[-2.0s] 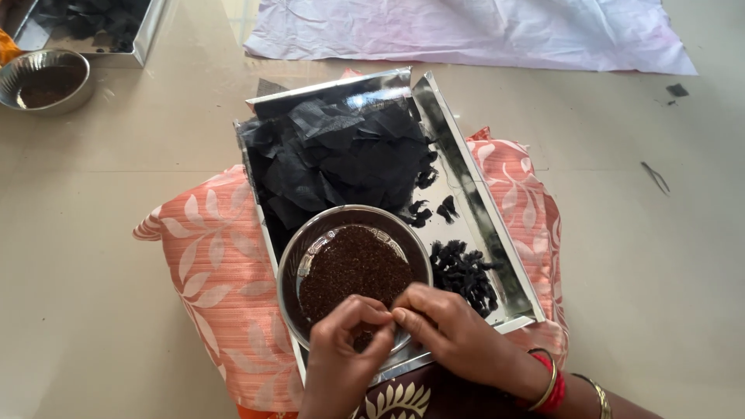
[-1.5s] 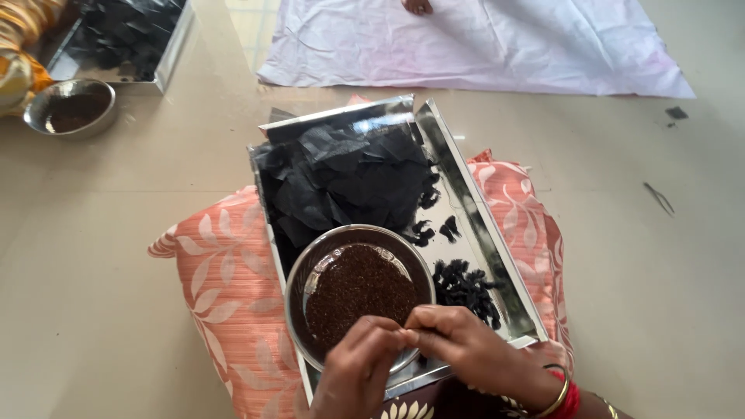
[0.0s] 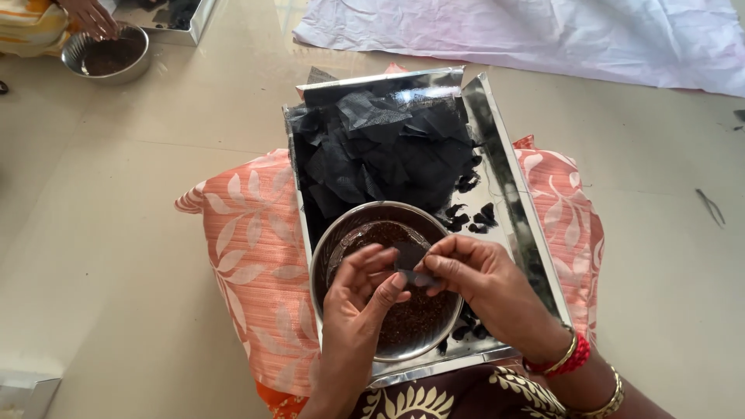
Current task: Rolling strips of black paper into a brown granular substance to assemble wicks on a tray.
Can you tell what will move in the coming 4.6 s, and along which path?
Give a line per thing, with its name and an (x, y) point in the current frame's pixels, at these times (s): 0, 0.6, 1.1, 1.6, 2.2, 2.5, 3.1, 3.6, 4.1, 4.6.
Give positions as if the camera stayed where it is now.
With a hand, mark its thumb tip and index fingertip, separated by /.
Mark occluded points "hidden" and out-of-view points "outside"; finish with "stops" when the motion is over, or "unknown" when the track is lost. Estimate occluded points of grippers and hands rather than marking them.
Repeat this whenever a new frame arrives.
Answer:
small black paper piece: (411, 262) (403, 287) (404, 294) (406, 295) (381, 285) (382, 286) (396, 299) (399, 300) (405, 295) (400, 288)
left hand: (396, 275)/(384, 245) (390, 283)/(399, 276) (403, 294)/(395, 271) (399, 295)/(410, 264) (369, 286)/(376, 267) (369, 286)/(377, 266) (399, 297)/(409, 279) (399, 298)/(407, 278) (394, 296)/(401, 275) (391, 295)/(401, 275)
right hand: (438, 260)/(426, 261) (417, 276)/(415, 292) (415, 276)/(410, 287) (410, 269)/(406, 275) (407, 315)/(402, 302) (413, 309)/(409, 305) (410, 296)/(401, 285) (414, 297)/(405, 284) (427, 285)/(421, 276) (416, 300)/(407, 292)

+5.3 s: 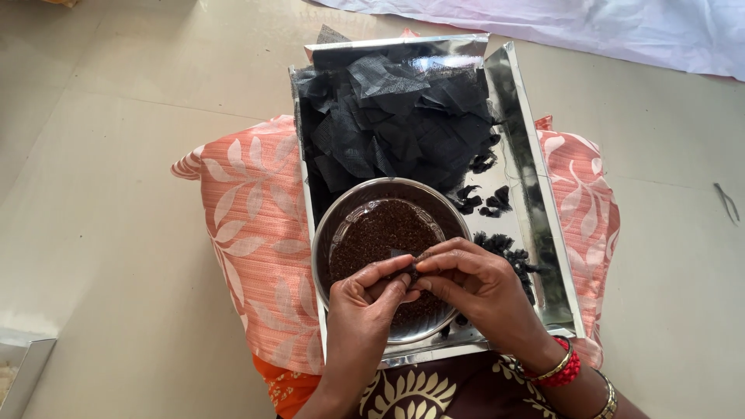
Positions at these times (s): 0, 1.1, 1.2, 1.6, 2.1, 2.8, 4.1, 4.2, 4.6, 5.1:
small black paper piece: (411, 270) (418, 269) (415, 264) (418, 270) (419, 278) (428, 282) hidden hidden hidden hidden
left hand: (406, 278)/(414, 257) (411, 278)/(401, 245) (418, 284)/(400, 236) (410, 280)/(413, 269) (420, 283)/(411, 262) (421, 283)/(426, 276) (419, 293)/(423, 288) (420, 294)/(425, 289) (429, 308)/(441, 289) (421, 293)/(428, 281)
right hand: (427, 284)/(419, 270) (434, 275)/(427, 263) (440, 270)/(432, 259) (434, 278)/(428, 267) (433, 282)/(430, 271) (435, 286)/(430, 278) (435, 301)/(430, 293) (435, 293)/(435, 289) (443, 290)/(435, 293) (437, 291)/(434, 284)

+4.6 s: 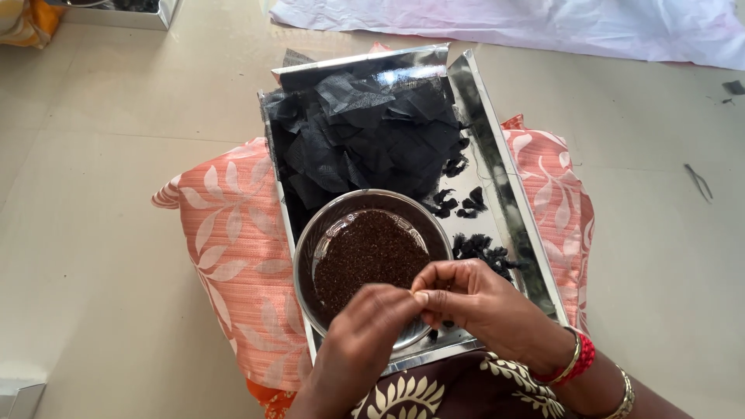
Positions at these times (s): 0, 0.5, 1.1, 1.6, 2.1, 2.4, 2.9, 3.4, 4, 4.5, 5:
small black paper piece: hidden hidden hidden hidden hidden hidden hidden hidden (376, 271) (375, 281) (387, 302)
left hand: (408, 316)/(418, 297) (401, 302)/(408, 290) (391, 297)/(400, 286) (400, 308)/(404, 302) (394, 291)/(403, 290) (400, 300)/(404, 292) (401, 299)/(398, 273) (403, 298)/(407, 284) (356, 266)/(380, 259) (368, 275)/(381, 263) (384, 293)/(397, 285)
right hand: (421, 297)/(415, 301) (415, 299)/(413, 292) (413, 298)/(410, 293) (411, 296)/(406, 300) (416, 297)/(412, 291) (415, 301)/(411, 295) (473, 260)/(469, 252) (408, 189)/(415, 159) (395, 283)/(389, 267) (401, 295)/(381, 270) (385, 256)/(379, 236)

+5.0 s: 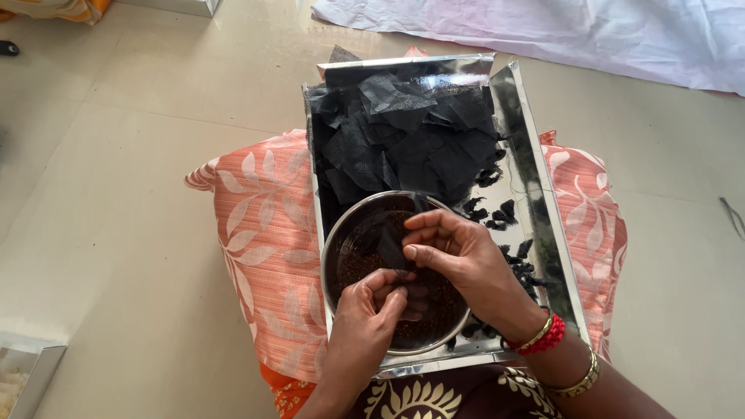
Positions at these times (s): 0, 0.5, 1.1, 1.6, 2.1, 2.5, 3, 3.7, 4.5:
small black paper piece: (407, 298) (406, 301) (399, 290) (414, 292) (408, 296) (410, 293) (414, 288) (411, 284) (414, 281)
small black paper piece: (392, 244) (401, 224) (395, 237) stops
left hand: (405, 289)/(419, 282) (402, 291)/(409, 279) (385, 289)/(399, 273) (401, 288)/(411, 272) (406, 286)/(417, 269) (404, 287)/(413, 267) (400, 284)/(410, 264) (405, 286)/(416, 267) (401, 284)/(410, 266)
right hand: (411, 251)/(406, 230) (418, 228)/(416, 196) (439, 305)/(429, 297) (441, 285)/(434, 269) (429, 287)/(412, 273) (428, 289)/(416, 275) (438, 280)/(429, 268) (421, 288)/(430, 282) (439, 306)/(422, 280)

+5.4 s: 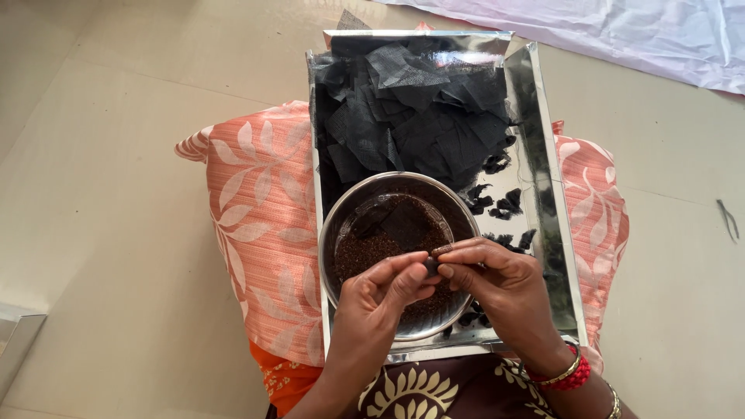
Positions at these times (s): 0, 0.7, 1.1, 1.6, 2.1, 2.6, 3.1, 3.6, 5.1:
small black paper piece: (432, 265) (437, 268) (427, 271) (436, 271) (433, 273) hidden hidden hidden (438, 294)
left hand: (418, 270)/(432, 256) (424, 280)/(425, 264) (427, 279)/(425, 247) (427, 285)/(422, 249) (427, 282)/(431, 264) (435, 287)/(438, 280) (439, 289)/(440, 277) (430, 300)/(433, 292) (429, 294)/(428, 289)
right hand: (448, 271)/(440, 260) (442, 281)/(438, 250) (439, 282)/(436, 266) (451, 281)/(444, 267) (446, 289)/(438, 277) (442, 282)/(433, 273) (452, 280)/(442, 273) (456, 308)/(441, 298) (444, 315)/(437, 272)

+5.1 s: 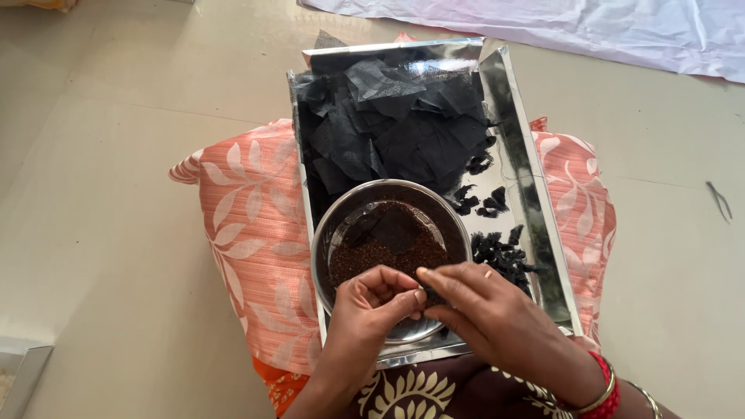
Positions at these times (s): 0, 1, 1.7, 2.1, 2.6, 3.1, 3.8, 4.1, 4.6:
small black paper piece: (427, 293) (426, 293) (486, 252) (515, 232) hidden hidden hidden hidden hidden
small black paper piece: (396, 230) (396, 230) (396, 230) (396, 230) (390, 228) (385, 275) (380, 272) (407, 283) (407, 288)
left hand: (419, 294)/(418, 290) (417, 292)/(407, 281) (438, 358)/(450, 326) (404, 285)/(406, 272) (378, 276)/(376, 254) (383, 270)/(393, 252) (376, 268)/(382, 247) (408, 282)/(417, 259) (406, 279)/(423, 259)
right hand: (433, 314)/(423, 272) (440, 303)/(432, 268) (441, 313)/(453, 338) (502, 256)/(508, 252) (409, 263)/(403, 247) (404, 305)/(394, 283) (424, 290)/(418, 278) (429, 283)/(420, 271) (429, 280)/(412, 267)

